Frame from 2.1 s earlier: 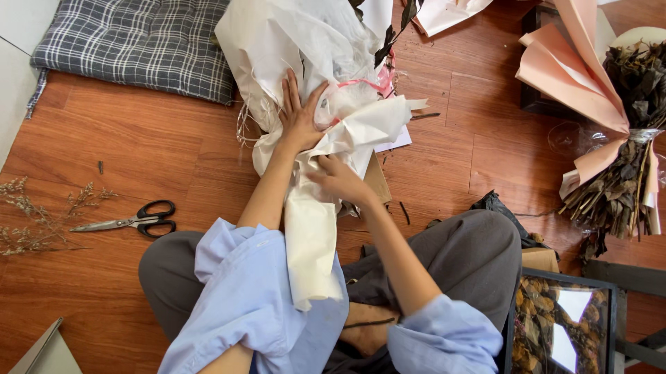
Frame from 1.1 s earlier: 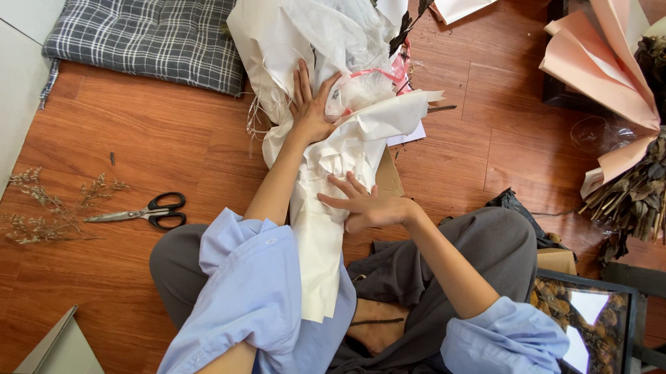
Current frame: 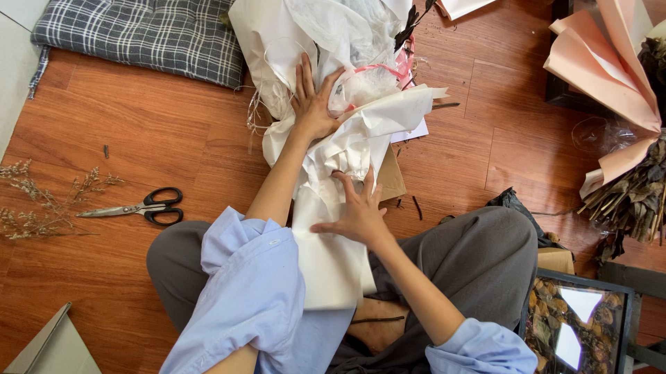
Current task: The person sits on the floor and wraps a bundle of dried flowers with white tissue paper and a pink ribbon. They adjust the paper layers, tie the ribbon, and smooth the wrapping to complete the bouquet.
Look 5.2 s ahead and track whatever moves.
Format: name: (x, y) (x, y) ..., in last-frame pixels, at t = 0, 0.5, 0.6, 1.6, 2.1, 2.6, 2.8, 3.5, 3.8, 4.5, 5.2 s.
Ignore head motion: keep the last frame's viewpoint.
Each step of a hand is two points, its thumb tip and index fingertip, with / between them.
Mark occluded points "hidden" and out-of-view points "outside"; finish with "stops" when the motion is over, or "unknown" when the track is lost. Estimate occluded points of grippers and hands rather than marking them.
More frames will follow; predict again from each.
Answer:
dried flower bundle in white wrapping paper: (335, 102) (331, 96) (329, 94) (330, 86) (332, 88) (332, 87) (329, 80) (329, 80) (334, 73) (346, 82) (346, 78)
thin pale pink ribbon string: (256, 114) (256, 114) (256, 114) (256, 114) (256, 114) (256, 114) (256, 114) (256, 114) (256, 114) (219, 119) (194, 139)
left hand: (357, 117)/(341, 68) (349, 112)/(335, 72) (348, 112)/(334, 72) (350, 120)/(334, 71) (349, 123)/(333, 74) (347, 125)/(333, 75) (346, 121)/(331, 72) (349, 125)/(340, 79) (350, 93)/(346, 71) (261, 50)/(265, 22) (224, 91)/(232, 107)
right hand: (321, 234)/(335, 182) (348, 201)/(342, 174) (352, 199)/(342, 175) (346, 251)/(385, 214) (405, 214)/(409, 190) (416, 184)/(377, 169) (418, 151)/(372, 147) (353, 101)/(344, 115) (369, 129)/(361, 123) (399, 121)/(393, 119) (397, 120)/(390, 122)

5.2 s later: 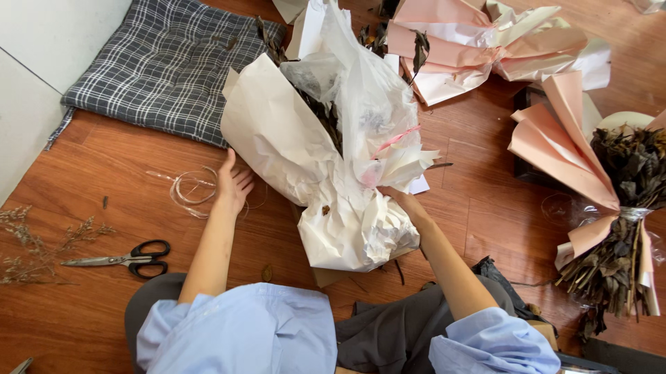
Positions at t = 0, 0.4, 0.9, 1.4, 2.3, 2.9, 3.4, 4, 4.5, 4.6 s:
dried flower bundle in white wrapping paper: (338, 151) (340, 145) (348, 151) (356, 155) (355, 156) (377, 171) (374, 174) (370, 169) stops
left hand: (233, 152)/(236, 166) (282, 103)/(268, 97) (318, 117)/(312, 131) (310, 104)/(264, 121) (313, 106)/(312, 98) (380, 160)/(360, 122) (386, 181)/(352, 135) (374, 179)/(364, 155) (328, 118)/(329, 111) (295, 112)/(272, 102)
right hand: (380, 188)/(374, 189) (373, 191)/(373, 192) (369, 195)/(369, 189) (399, 187)/(390, 182) (383, 192)/(378, 191) (383, 179)/(388, 166) (405, 196)/(409, 181) (357, 148)/(351, 155) (371, 156)/(386, 165) (374, 157)/(402, 167)

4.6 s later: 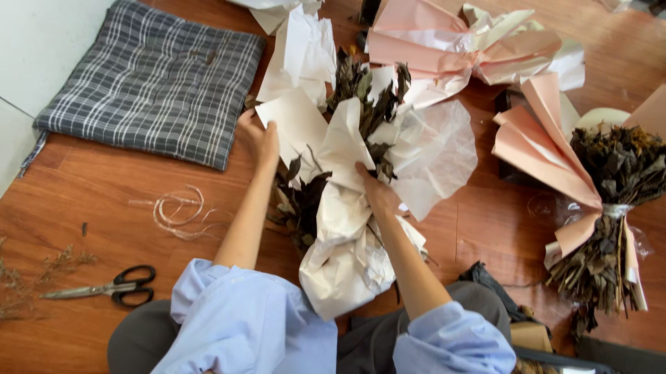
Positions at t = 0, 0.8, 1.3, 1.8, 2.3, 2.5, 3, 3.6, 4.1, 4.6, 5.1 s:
dried flower bundle in white wrapping paper: (356, 177) (356, 182) (351, 173) (391, 162) (386, 152) (385, 153) (372, 157) (367, 165) (358, 121) (348, 153) (341, 163)
folded white wrapping paper sheet: (299, 54) (299, 54) (299, 54) (299, 54) (299, 54) outside outside (378, 30) (348, 214) (370, 189) (387, 137)
left hand: (277, 125)/(253, 116) (348, 180)/(336, 149) (296, 131)/(310, 127) (272, 120)/(271, 122) (300, 89)/(256, 75) (305, 64)/(268, 62) (297, 75)/(295, 62) (300, 165)/(321, 148) (317, 199)/(318, 171) (360, 157)/(353, 130) (345, 154)/(338, 126)
right hand: (360, 166)/(388, 173) (350, 174)/(349, 174) (353, 162)/(375, 164) (392, 149)/(399, 142) (388, 153)/(393, 150) (385, 157)/(392, 155) (376, 155)/(382, 166) (378, 138)/(375, 153) (381, 136)/(375, 135) (357, 160)/(358, 149) (372, 177)/(368, 160)

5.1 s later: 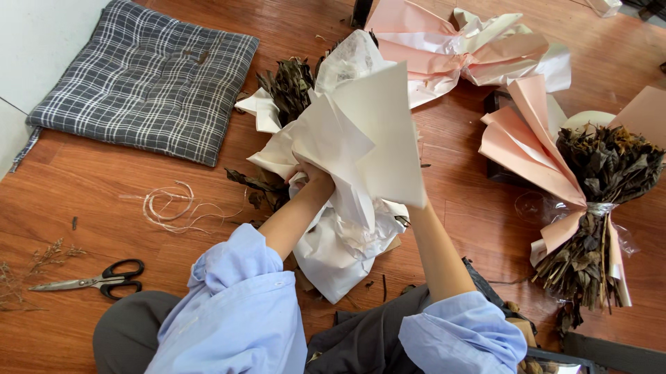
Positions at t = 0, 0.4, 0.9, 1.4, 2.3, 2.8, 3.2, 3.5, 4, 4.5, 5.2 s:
dried flower bundle in white wrapping paper: (333, 166) (332, 174) (337, 171) (336, 184) (356, 161) (381, 175) (354, 182) (353, 191) (356, 176) (394, 143) (452, 79)
folded white wrapping paper sheet: (359, 140) (355, 133) (336, 115) (345, 121) (411, 114) (446, 120) (386, 154) (388, 154) (372, 137) (405, 112) (460, 61)
flat brown cardboard box: (301, 235) (301, 235) (301, 235) (301, 235) (301, 235) (301, 235) (301, 235) (301, 235) (301, 235) (421, 209) hidden
broad olive dried leaf: hidden hidden hidden hidden (258, 218) (264, 213) (270, 208) (276, 202) (285, 194) stops
left hand: (337, 158)/(330, 130) (338, 159)/(331, 130) (323, 179)/(324, 153) (323, 185)/(324, 158) (252, 226)/(225, 222) (279, 214)/(254, 203) (322, 174)/(310, 156) (354, 184)/(316, 121) (344, 178)/(293, 149) (377, 142)/(331, 133) (441, 83)/(414, 97)
right hand: (362, 179)/(358, 164) (338, 189)/(339, 174) (337, 191)/(341, 161) (328, 154)/(342, 144) (368, 122)/(365, 112) (403, 122)/(399, 116) (355, 154)/(357, 152) (343, 159)/(345, 158) (394, 185)/(392, 189) (418, 158)/(411, 157) (457, 118)/(484, 87)

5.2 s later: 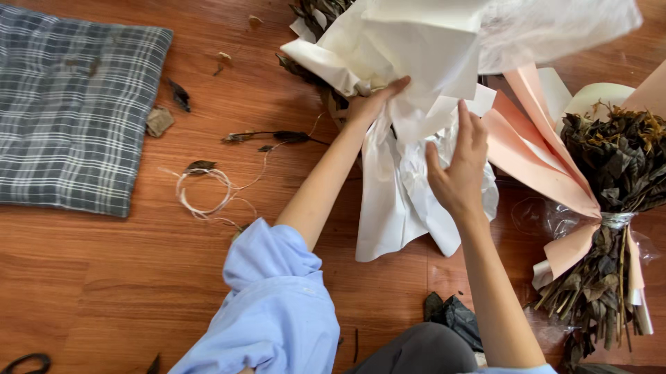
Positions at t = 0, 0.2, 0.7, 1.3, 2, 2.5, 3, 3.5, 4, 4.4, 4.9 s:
dried flower bundle in white wrapping paper: (416, 93) (412, 106) (378, 110) (353, 167) (285, 265) stops
folded white wrapping paper sheet: (427, 52) (392, 45) (317, 67) (406, 85) (398, 188) stops
thin pale pink ribbon string: (204, 192) (204, 192) (204, 192) (204, 192) (204, 192) (204, 192) (204, 192) (204, 192) (276, 165) (230, 203) (262, 171)
long dark dried leaf: (154, 365) (154, 365) (154, 365) (154, 365) (154, 365) (154, 365) (154, 365) (311, 213) hidden hidden hidden
dried twig with leaf: hidden (326, 333) (326, 333) (326, 333) (292, 355) (297, 237) (297, 237) hidden hidden hidden hidden
broad olive dried leaf: (191, 305) (191, 305) (191, 305) (191, 305) (191, 305) (191, 305) (191, 305) (206, 257) hidden hidden hidden
left hand: (405, 81)/(374, 94) (366, 82)/(356, 86) (311, 130)/(296, 119) (198, 289)/(211, 274) outside/(174, 352) (233, 287)/(228, 261) (178, 293)/(156, 266) (151, 276)/(113, 250) (150, 274)/(110, 251) (171, 267)/(133, 245) (181, 202)/(152, 176)
right hand: (428, 144)/(463, 100) (385, 141)/(425, 89) (370, 165)/(355, 114) (480, 65)/(500, 20) (286, 371)/(267, 360) (278, 330)/(258, 311) (207, 333)/(185, 302) (210, 268)/(173, 247) (249, 207)/(249, 181) (180, 249)/(153, 227) (214, 166)/(198, 126)

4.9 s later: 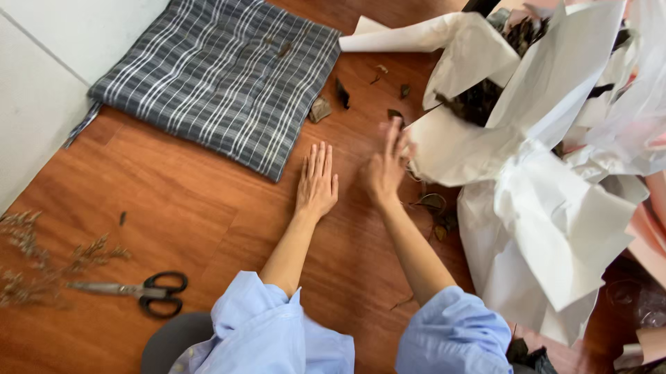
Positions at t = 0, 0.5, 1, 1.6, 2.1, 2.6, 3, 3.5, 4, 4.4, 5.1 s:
thin pale pink ribbon string: (414, 175) (393, 179) (393, 179) (393, 179) (393, 179) (393, 179) (393, 179) (393, 179) (393, 179) (428, 196) (416, 206)
squarish brown dried leaf: (318, 109) (379, 85) stops
left hand: (336, 175)/(327, 146) (296, 150)/(309, 122) (296, 151)/(313, 130) (300, 207)/(308, 180) (332, 275)/(340, 247) (359, 280)/(366, 252) (362, 279)/(370, 253) (363, 261)/(369, 234) (344, 245)/(348, 218) (343, 242)/(345, 214) (354, 243)/(358, 216)
right hand: (378, 156)/(387, 121) (357, 129)/(375, 124) (384, 120)/(395, 98) (384, 251)/(378, 225) (419, 299)/(411, 255) (422, 318)/(419, 276) (429, 298)/(420, 273) (405, 295)/(405, 262) (359, 260)/(354, 234) (437, 214)/(437, 198) (424, 258)/(415, 251)

